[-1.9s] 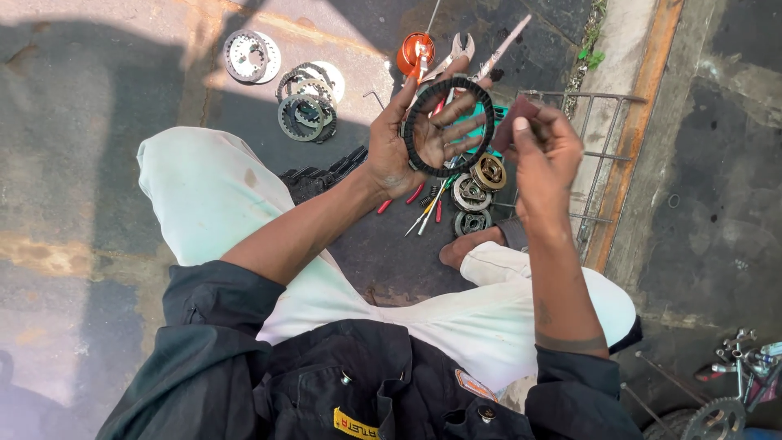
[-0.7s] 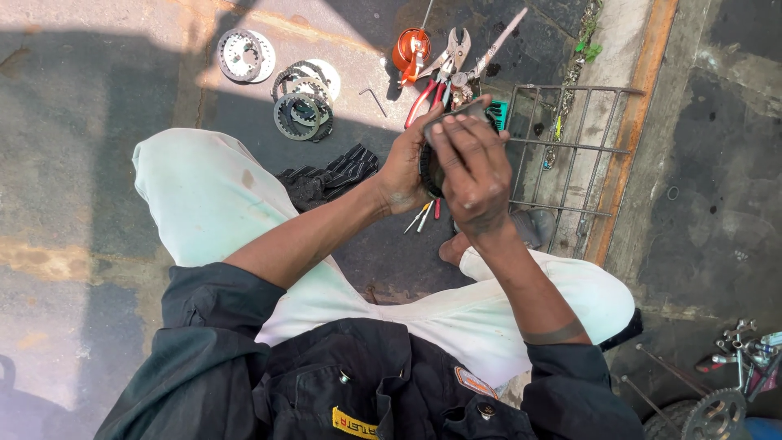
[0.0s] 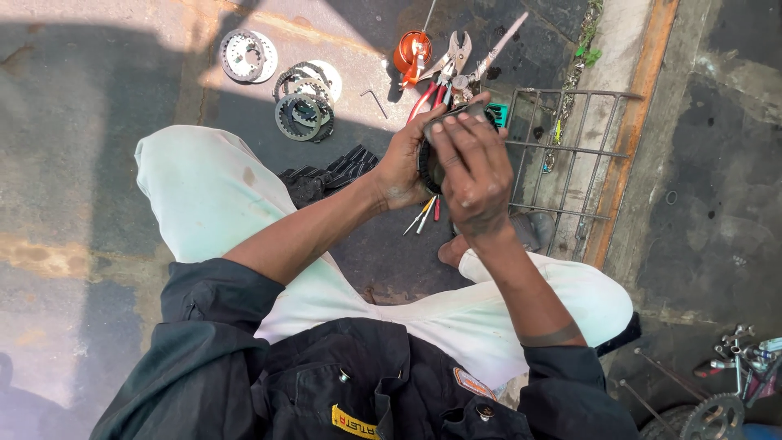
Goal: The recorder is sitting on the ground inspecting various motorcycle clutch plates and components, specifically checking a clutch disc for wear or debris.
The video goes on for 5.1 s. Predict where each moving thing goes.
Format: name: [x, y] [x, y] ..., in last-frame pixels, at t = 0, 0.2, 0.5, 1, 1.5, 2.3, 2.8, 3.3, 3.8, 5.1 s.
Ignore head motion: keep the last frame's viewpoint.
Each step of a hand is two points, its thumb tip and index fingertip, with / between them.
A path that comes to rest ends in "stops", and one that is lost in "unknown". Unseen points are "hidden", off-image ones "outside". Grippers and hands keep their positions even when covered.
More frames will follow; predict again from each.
small piece of sandpaper: [463, 114] [450, 118] [466, 115] [475, 100] [460, 108] [498, 116] [487, 107] [466, 114] [447, 121] [438, 122]
left hand: [439, 106]/[479, 115] [441, 104]/[489, 103] [445, 100]/[492, 107] [437, 104]/[476, 117] [433, 108]/[478, 116] [435, 94]/[484, 91] [426, 108]/[475, 120] [424, 117]/[460, 136] [436, 98]/[482, 112] [435, 92]/[483, 105]
right hand: [454, 138]/[444, 120] [442, 146]/[428, 129] [452, 145]/[438, 129] [475, 123]/[467, 100] [459, 139]/[444, 115] [501, 120]/[503, 101] [482, 129]/[478, 107] [465, 141]/[456, 117] [441, 156]/[423, 142] [437, 148]/[423, 131]

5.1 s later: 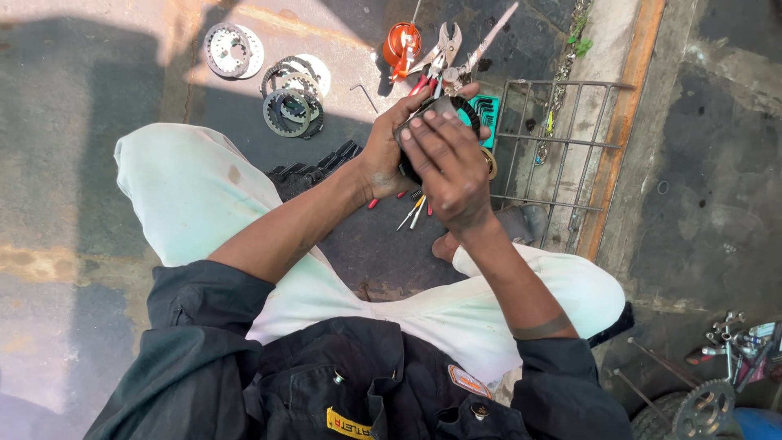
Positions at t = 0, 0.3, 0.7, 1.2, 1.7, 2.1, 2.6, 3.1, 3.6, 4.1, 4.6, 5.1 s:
black clutch friction ring: [439, 138] [439, 130] [443, 130] [446, 149] [436, 147] [438, 147] [435, 148] [435, 143] [438, 139] [442, 109] [497, 143] [434, 71]
small piece of sandpaper: [428, 114] [486, 86] [488, 87] [462, 101] [445, 106] [462, 96] [444, 107] [449, 99] [427, 118] [494, 131] [483, 90] [441, 111]
left hand: [424, 82]/[473, 95] [416, 82]/[467, 94] [421, 86]/[473, 82] [434, 90]/[483, 93] [425, 86]/[472, 103] [426, 94]/[474, 112] [427, 87]/[481, 96] [421, 89]/[472, 99] [420, 87]/[471, 92] [409, 68]/[456, 65] [375, 45]/[445, 36] [358, 36]/[443, 23]
right hand: [428, 140]/[413, 123] [491, 100]/[487, 82] [487, 109]/[486, 89] [465, 134]/[455, 103] [444, 138]/[430, 112] [463, 130]/[453, 100] [442, 135]/[428, 117] [453, 125]/[441, 102] [423, 148]/[409, 127] [510, 123]/[506, 113] [493, 120]/[489, 99] [431, 146]/[419, 136]

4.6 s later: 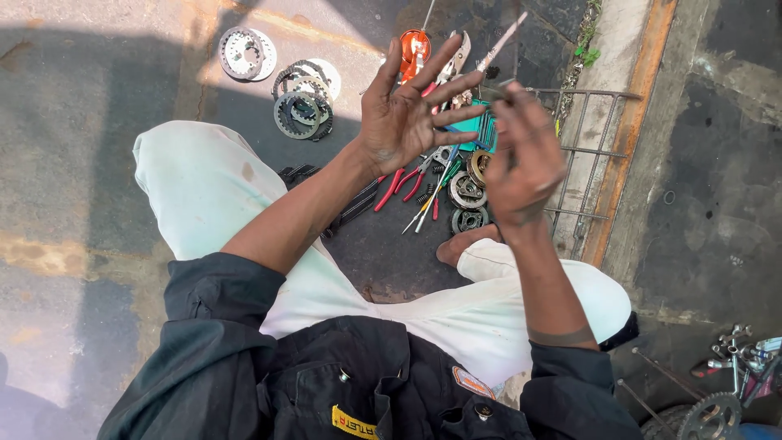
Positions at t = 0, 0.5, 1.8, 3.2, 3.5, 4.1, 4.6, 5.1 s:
black clutch friction ring: [506, 144] [445, 71] [437, 51] [429, 62] stops
small piece of sandpaper: [494, 92] [451, 112] [510, 106] [449, 108] [449, 108] [458, 104] [458, 107] [448, 115]
left hand: [388, 44]/[457, 38] [372, 34]/[455, 24] [377, 24]/[434, 2] [387, 56]/[443, 7] [383, 54]/[439, 6] [383, 50]/[448, 7] [386, 47]/[455, 9] [388, 46]/[460, 10]
right hand: [503, 121]/[499, 100] [440, 147]/[428, 136] [505, 117]/[504, 99] [445, 132]/[435, 111] [444, 132]/[436, 111] [451, 133]/[442, 109] [448, 129]/[442, 112] [444, 145]/[433, 123]

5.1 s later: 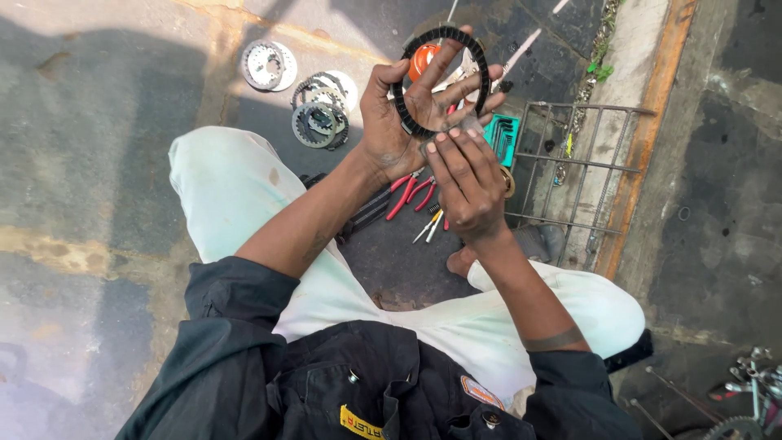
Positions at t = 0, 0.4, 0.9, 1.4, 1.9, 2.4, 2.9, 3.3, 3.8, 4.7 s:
black clutch friction ring: [440, 82] [460, 98] [456, 92] [443, 90] [439, 90] [436, 89] [440, 87] [441, 95] [445, 100] [448, 86]
small piece of sandpaper: [457, 130] [473, 136] [478, 135] [466, 127] [441, 134] [454, 131] [465, 121] [450, 137] [469, 132] [465, 128]
left hand: [401, 64]/[469, 31] [418, 55]/[486, 57] [401, 54]/[475, 46] [400, 63]/[466, 45] [394, 68]/[461, 45] [389, 67]/[455, 43] [390, 62]/[463, 41] [396, 59]/[466, 49] [400, 56]/[479, 59] [411, 77]/[467, 49]
right hand: [452, 159]/[442, 137] [478, 157]/[468, 136] [468, 148]/[465, 136] [465, 145]/[460, 129] [439, 162]/[431, 140] [446, 156]/[439, 137] [454, 154]/[446, 132] [441, 162]/[434, 144] [462, 153]/[455, 137] [464, 153]/[456, 132]

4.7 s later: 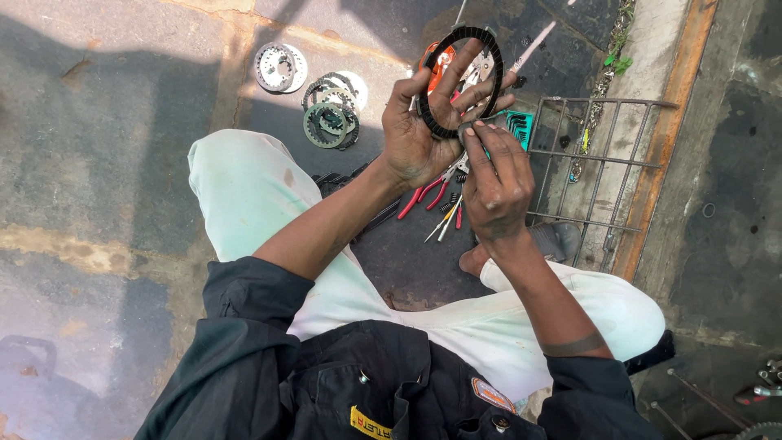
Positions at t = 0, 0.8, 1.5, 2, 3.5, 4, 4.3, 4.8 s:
small piece of sandpaper: [479, 125] [455, 129] [460, 130] [451, 132] [478, 127] [467, 129] [480, 122] [461, 139]
left hand: [423, 74]/[480, 42] [402, 67]/[467, 44] [402, 68]/[459, 36] [400, 64]/[460, 32] [404, 53]/[474, 38] [398, 55]/[466, 42] [405, 51]/[472, 47] [407, 63]/[479, 52]
right hand: [478, 149]/[469, 128] [451, 160]/[441, 132] [460, 148]/[452, 127] [459, 157]/[447, 130] [471, 151]/[462, 135] [463, 154]/[450, 135] [483, 146]/[471, 127] [456, 160]/[448, 140]

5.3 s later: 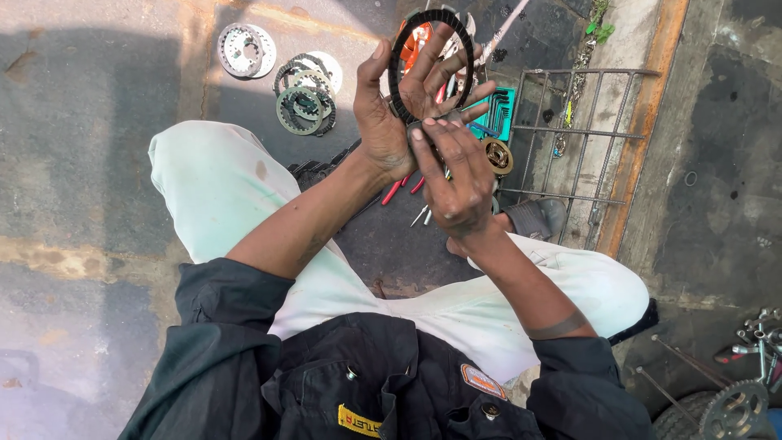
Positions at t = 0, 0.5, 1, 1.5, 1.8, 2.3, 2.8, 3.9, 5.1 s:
small piece of sandpaper: [433, 122] [432, 123] [426, 118] [449, 105] [444, 106] [461, 93] [458, 103] [456, 109] [448, 115]
left hand: [379, 58]/[451, 28] [362, 50]/[455, 27] [359, 51]/[446, 21] [361, 45]/[451, 24] [357, 42]/[453, 22] [354, 44]/[455, 22] [367, 35]/[464, 23] [358, 47]/[465, 34] [371, 52]/[457, 28]
right hand: [428, 151]/[417, 129] [432, 147]/[422, 125] [431, 144]/[416, 120] [446, 139]/[430, 115] [440, 139]/[426, 115] [450, 134]/[435, 109] [453, 131]/[441, 114] [449, 140]/[438, 114] [446, 145]/[435, 118]

